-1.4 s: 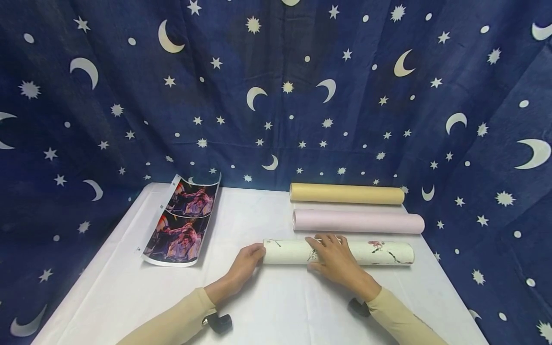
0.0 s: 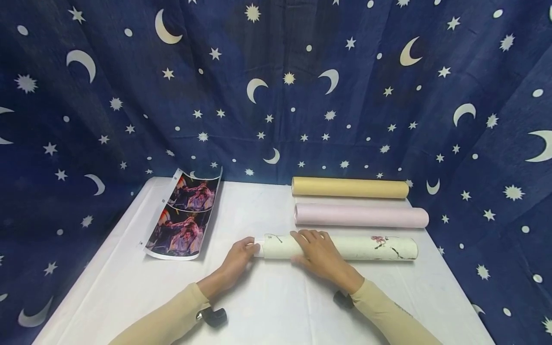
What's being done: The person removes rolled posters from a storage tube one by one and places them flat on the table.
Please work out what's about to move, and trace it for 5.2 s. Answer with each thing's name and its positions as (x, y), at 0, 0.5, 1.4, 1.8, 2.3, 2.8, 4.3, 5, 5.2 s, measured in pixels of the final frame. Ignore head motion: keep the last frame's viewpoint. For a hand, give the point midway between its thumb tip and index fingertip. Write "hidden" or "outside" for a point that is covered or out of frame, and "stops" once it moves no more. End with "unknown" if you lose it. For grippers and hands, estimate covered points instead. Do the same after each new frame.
cream floral poster tube: (341, 248) (344, 250) (355, 246) (360, 243) (367, 239) (371, 238) (383, 235) (387, 236) (388, 237)
World Champions poster: (260, 247) (260, 250) (263, 243) (263, 239) (262, 235) (261, 231) (255, 223) (249, 218) (238, 209)
left hand: (262, 248) (258, 247) (253, 240) (249, 236) (242, 230) (236, 225) (207, 215) (190, 210) (178, 208)
right hand: (294, 247) (303, 251) (312, 246) (318, 243) (323, 238) (325, 235) (338, 231) (345, 228) (348, 230)

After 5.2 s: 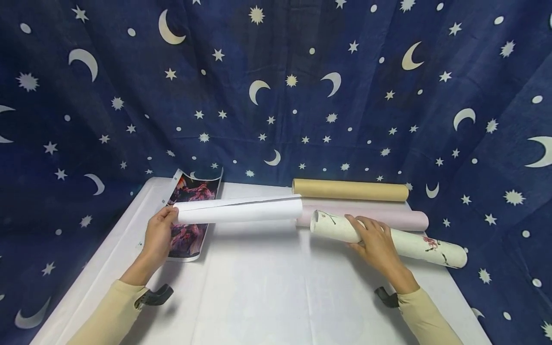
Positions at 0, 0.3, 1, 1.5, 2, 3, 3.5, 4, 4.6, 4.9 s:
cream floral poster tube: (389, 240) (384, 247) (373, 242) (367, 231) (364, 222) stops
World Champions poster: (239, 210) (231, 204) (229, 198) (231, 198) (230, 198) (262, 215) (280, 219) (282, 221) (284, 228) (286, 231)
left hand: (179, 209) (171, 206) (169, 202) (172, 202) (170, 203) (197, 208) (225, 207) (239, 204) (241, 204) (235, 200)
right hand: (349, 232) (345, 242) (334, 240) (332, 230) (329, 220) (349, 206) (320, 223) (317, 225) (321, 226) (323, 225)

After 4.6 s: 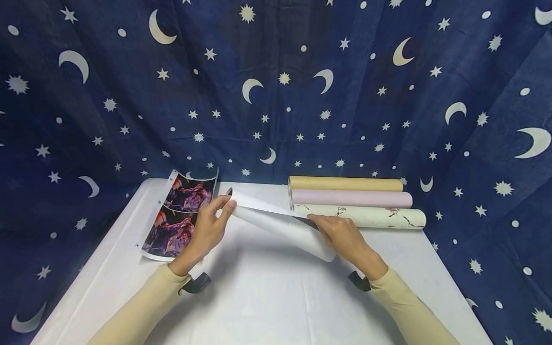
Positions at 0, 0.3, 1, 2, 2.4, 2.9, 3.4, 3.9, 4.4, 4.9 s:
World Champions poster: (279, 225) (282, 228) (270, 236) (277, 232) (278, 218) (279, 210) stops
left hand: (235, 202) (230, 199) (233, 192) (253, 202) (250, 201) (246, 199) (243, 196) (242, 198) stops
right hand: (316, 223) (318, 222) (309, 225) (308, 227) (313, 222) (318, 213) (306, 207) (313, 205) stops

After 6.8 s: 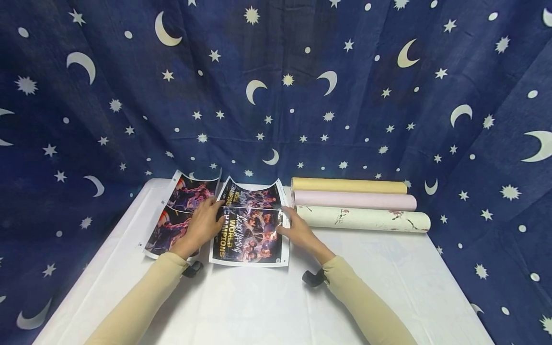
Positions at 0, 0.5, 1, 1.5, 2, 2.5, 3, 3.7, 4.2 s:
left hand: (224, 209) (227, 206) (240, 200) (259, 186) (274, 175) (283, 172) (295, 180) (302, 179) (306, 165)
right hand: (281, 218) (281, 221) (291, 216) (316, 203) (335, 184) (334, 178) (334, 182) (333, 185) (343, 178)

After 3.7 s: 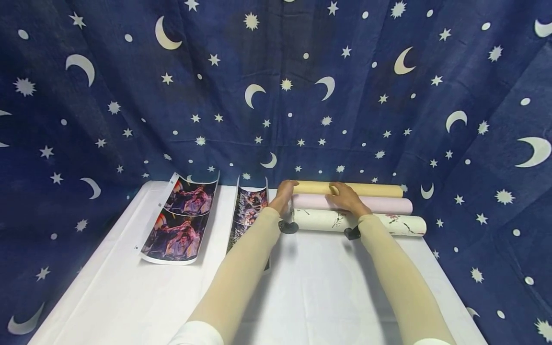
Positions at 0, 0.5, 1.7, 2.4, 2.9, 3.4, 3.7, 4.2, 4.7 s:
yellow poster tube: (348, 189) (350, 185) (358, 179) (360, 193) (357, 207) (350, 225) (343, 231) (333, 240) (327, 245)
left hand: (299, 182) (303, 168) (305, 172) (295, 182) (285, 197) (276, 213) (268, 221) (261, 227) (259, 230)
right hand: (331, 189) (341, 182) (348, 179) (345, 192) (340, 206) (332, 224) (325, 232) (316, 240) (312, 245)

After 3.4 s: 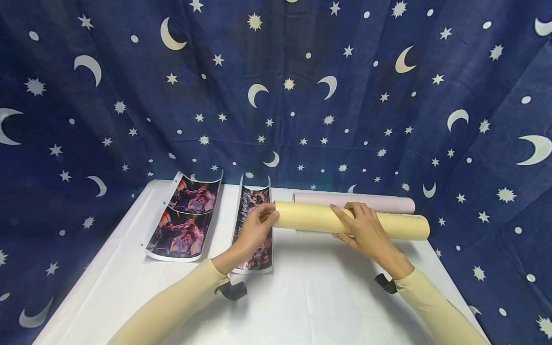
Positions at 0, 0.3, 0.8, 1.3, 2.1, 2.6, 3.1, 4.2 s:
yellow poster tube: (352, 221) (345, 228) (336, 237) (330, 242) (330, 242) (331, 243) (337, 241) (349, 241)
left hand: (279, 211) (271, 218) (264, 224) (262, 227) (264, 229) (263, 230) (259, 229) (245, 223)
right hand: (334, 222) (327, 229) (319, 238) (314, 242) (291, 235) (290, 237) (294, 236) (306, 235)

